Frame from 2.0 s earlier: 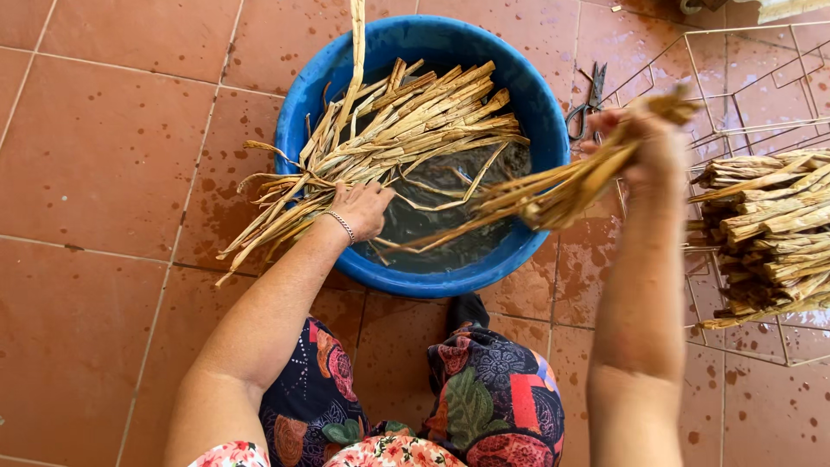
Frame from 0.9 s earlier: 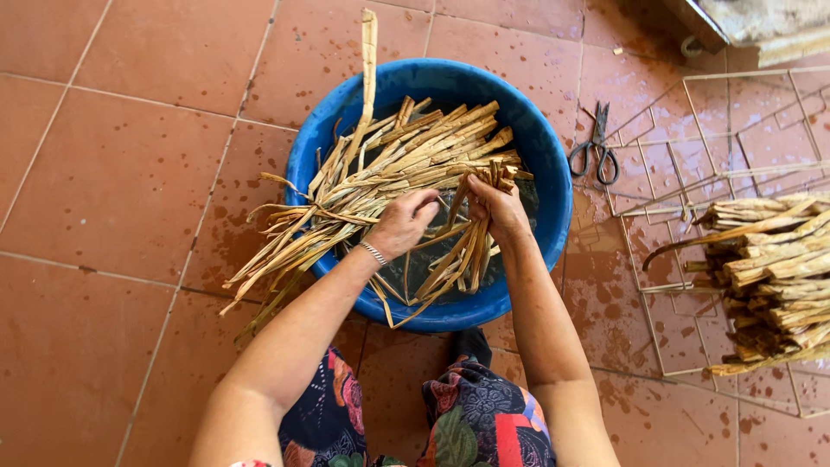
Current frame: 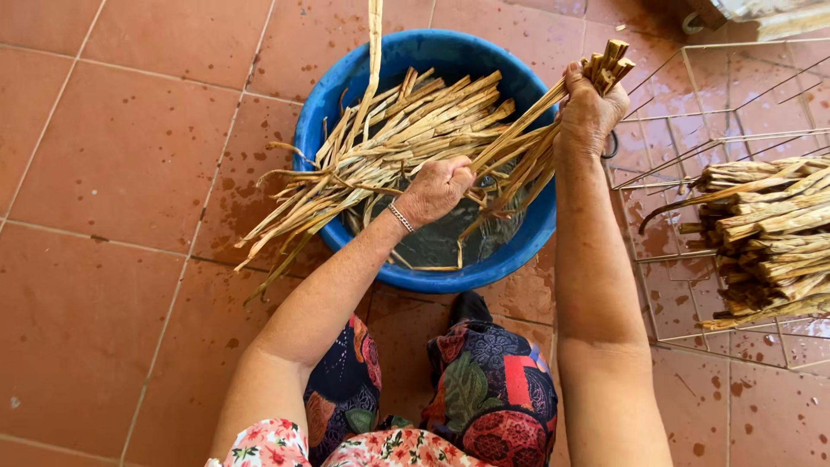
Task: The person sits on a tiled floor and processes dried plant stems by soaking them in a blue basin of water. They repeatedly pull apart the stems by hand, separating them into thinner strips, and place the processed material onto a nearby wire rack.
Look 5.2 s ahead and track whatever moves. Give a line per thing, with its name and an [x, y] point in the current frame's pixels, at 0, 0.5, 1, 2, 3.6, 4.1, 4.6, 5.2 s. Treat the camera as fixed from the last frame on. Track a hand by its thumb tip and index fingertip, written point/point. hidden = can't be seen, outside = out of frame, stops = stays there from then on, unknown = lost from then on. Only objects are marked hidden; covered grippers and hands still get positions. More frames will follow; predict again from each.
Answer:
thick handful of dried stems: [538, 136] [624, 111] [677, 103] [611, 110] hidden outside [803, 173] hidden
left hand: [465, 168]/[461, 181] [456, 181]/[453, 193] [419, 188]/[417, 197] [445, 211]/[451, 207] [353, 225]/[354, 219] [351, 226]/[351, 221] [363, 220]/[364, 213] [383, 175]/[335, 114]
right hand: [576, 64]/[579, 67] [724, 38]/[742, 33] [791, 29]/[782, 30] [675, 64]/[652, 74] unknown

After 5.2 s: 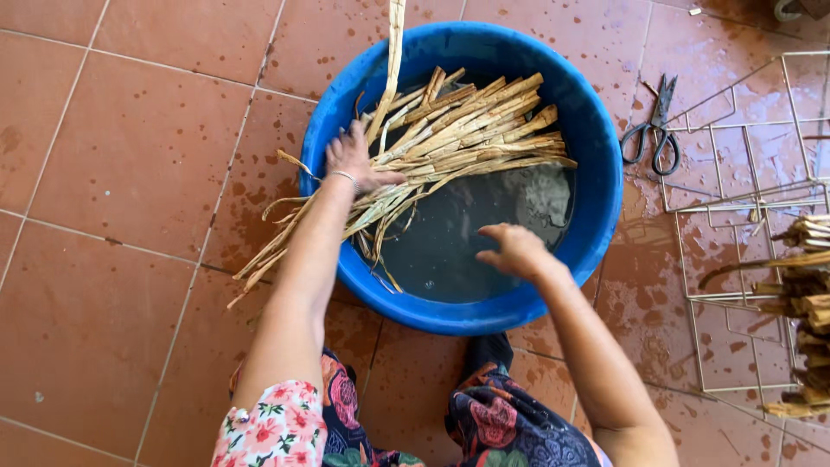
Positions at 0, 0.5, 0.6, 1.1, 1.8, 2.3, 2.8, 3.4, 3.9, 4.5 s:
large loose bundle of dried stems: [421, 149] [433, 198] [418, 181] [357, 118] [375, 156] [385, 151] [382, 158] stops
thin bunch of flattened stems: hidden hidden hidden hidden hidden [470, 200] [467, 222] [458, 219] [447, 221] [449, 225]
left hand: [406, 183]/[359, 114] [395, 212]/[408, 201] [398, 177]/[412, 172] [364, 105]/[420, 83] [416, 216]/[434, 188] [430, 189]/[433, 186] [450, 225]/[446, 211] [430, 219]/[428, 218] [426, 207]/[427, 206] [441, 228]/[436, 220]
right hand: [479, 258]/[480, 229] [471, 259]/[477, 226] [489, 234]/[495, 210] [497, 194]/[496, 186] [478, 256]/[466, 207] [507, 207]/[517, 200] [495, 231]/[497, 220] [484, 229]/[479, 227] [461, 239]/[461, 235] [463, 238]/[464, 230]

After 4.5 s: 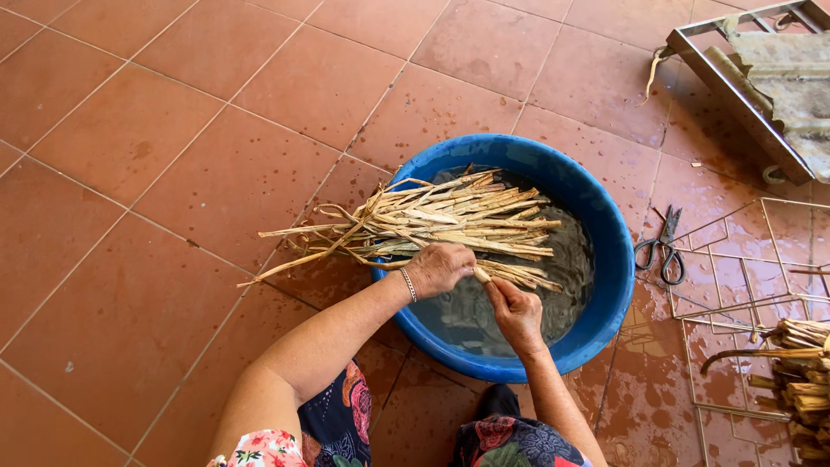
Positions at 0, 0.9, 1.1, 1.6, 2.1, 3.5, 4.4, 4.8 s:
thin bunch of flattened stems: [480, 272] [485, 284] [483, 286] [506, 267] [515, 266] [578, 314] [491, 335] [502, 293]
left hand: [472, 273]/[468, 267] [482, 291]/[479, 288] [483, 285]/[478, 282] [490, 274]/[496, 266] [518, 273]/[515, 288] [535, 328]/[526, 348] [472, 292]/[478, 284] [503, 316]/[503, 316]
right hand: [490, 284]/[491, 279] [484, 289]/[484, 286] [482, 289]/[483, 286] [554, 264]/[539, 251] [548, 243]/[526, 244] [753, 245]/[749, 249] [532, 296]/[522, 295] [511, 288]/[509, 305]

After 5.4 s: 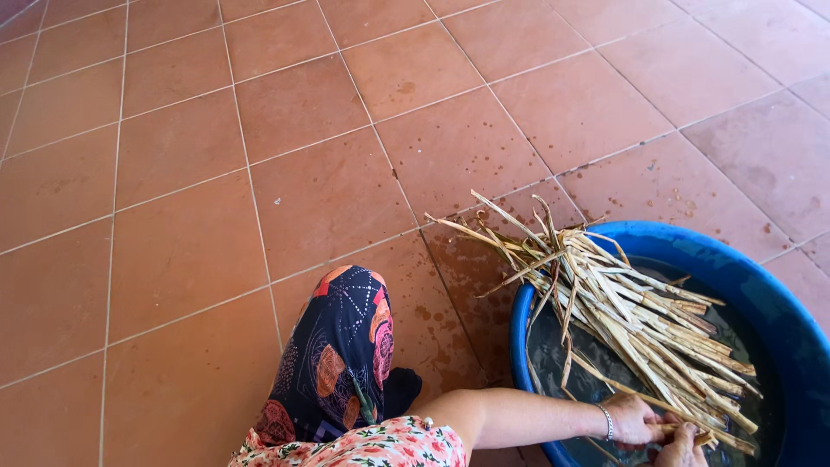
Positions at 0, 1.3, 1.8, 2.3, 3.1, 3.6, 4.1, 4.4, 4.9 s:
thin bunch of flattened stems: [664, 422] hidden [638, 437] [596, 410] [602, 455] outside outside outside outside

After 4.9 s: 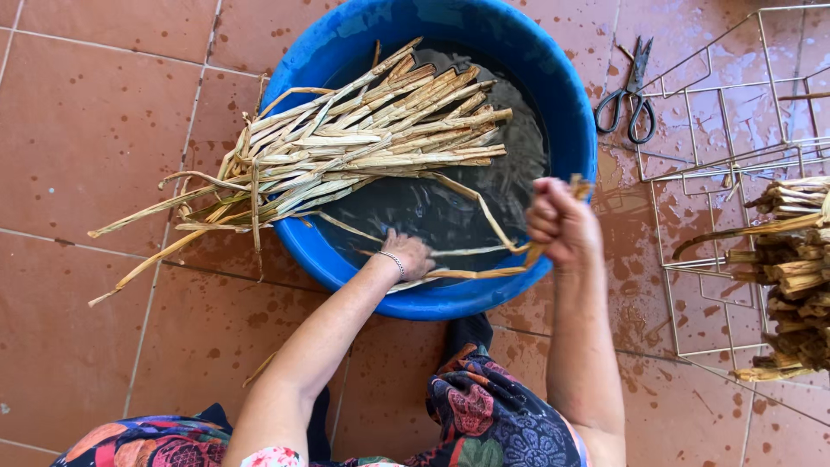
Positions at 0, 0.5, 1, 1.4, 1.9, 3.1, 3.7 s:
thin bunch of flattened stems: [499, 263] [516, 263] [458, 244] [481, 232] [486, 225] [555, 174] [544, 184]
left hand: [434, 261]/[431, 246] [465, 236]/[442, 245] [418, 246]/[409, 240] [487, 177]/[483, 155] [509, 183]/[505, 190] [442, 276]/[429, 284] [319, 310]/[317, 303]
right hand: [552, 181]/[540, 188] [622, 186]/[605, 194] [494, 160]/[497, 171] [504, 165]/[503, 166] [536, 160]/[517, 163] [674, 90]/[664, 95] [718, 98]/[707, 102]

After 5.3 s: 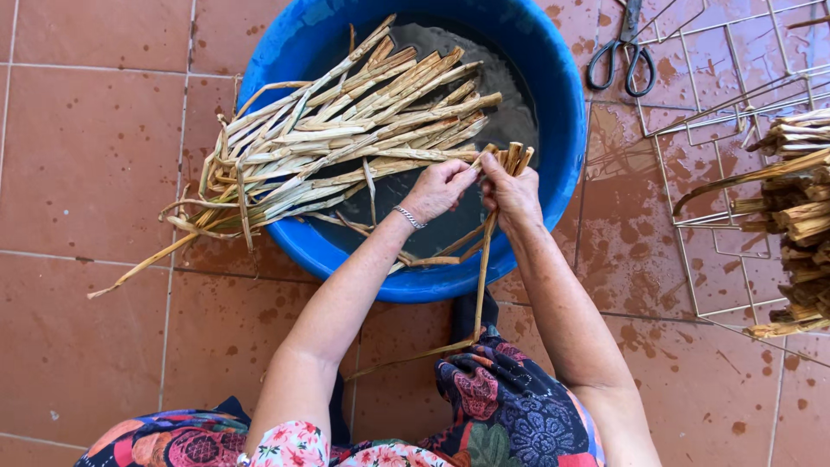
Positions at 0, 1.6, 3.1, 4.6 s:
thin bunch of flattened stems: [488, 231] [595, 158] [543, 177] [474, 214]
left hand: [472, 173]/[473, 182] [406, 203]/[401, 205] [412, 279]/[405, 279] [356, 148]/[358, 141]
right hand: [486, 154]/[479, 157] [695, 23]/[727, 23] [666, 48]/[664, 51] [500, 136]/[486, 144]

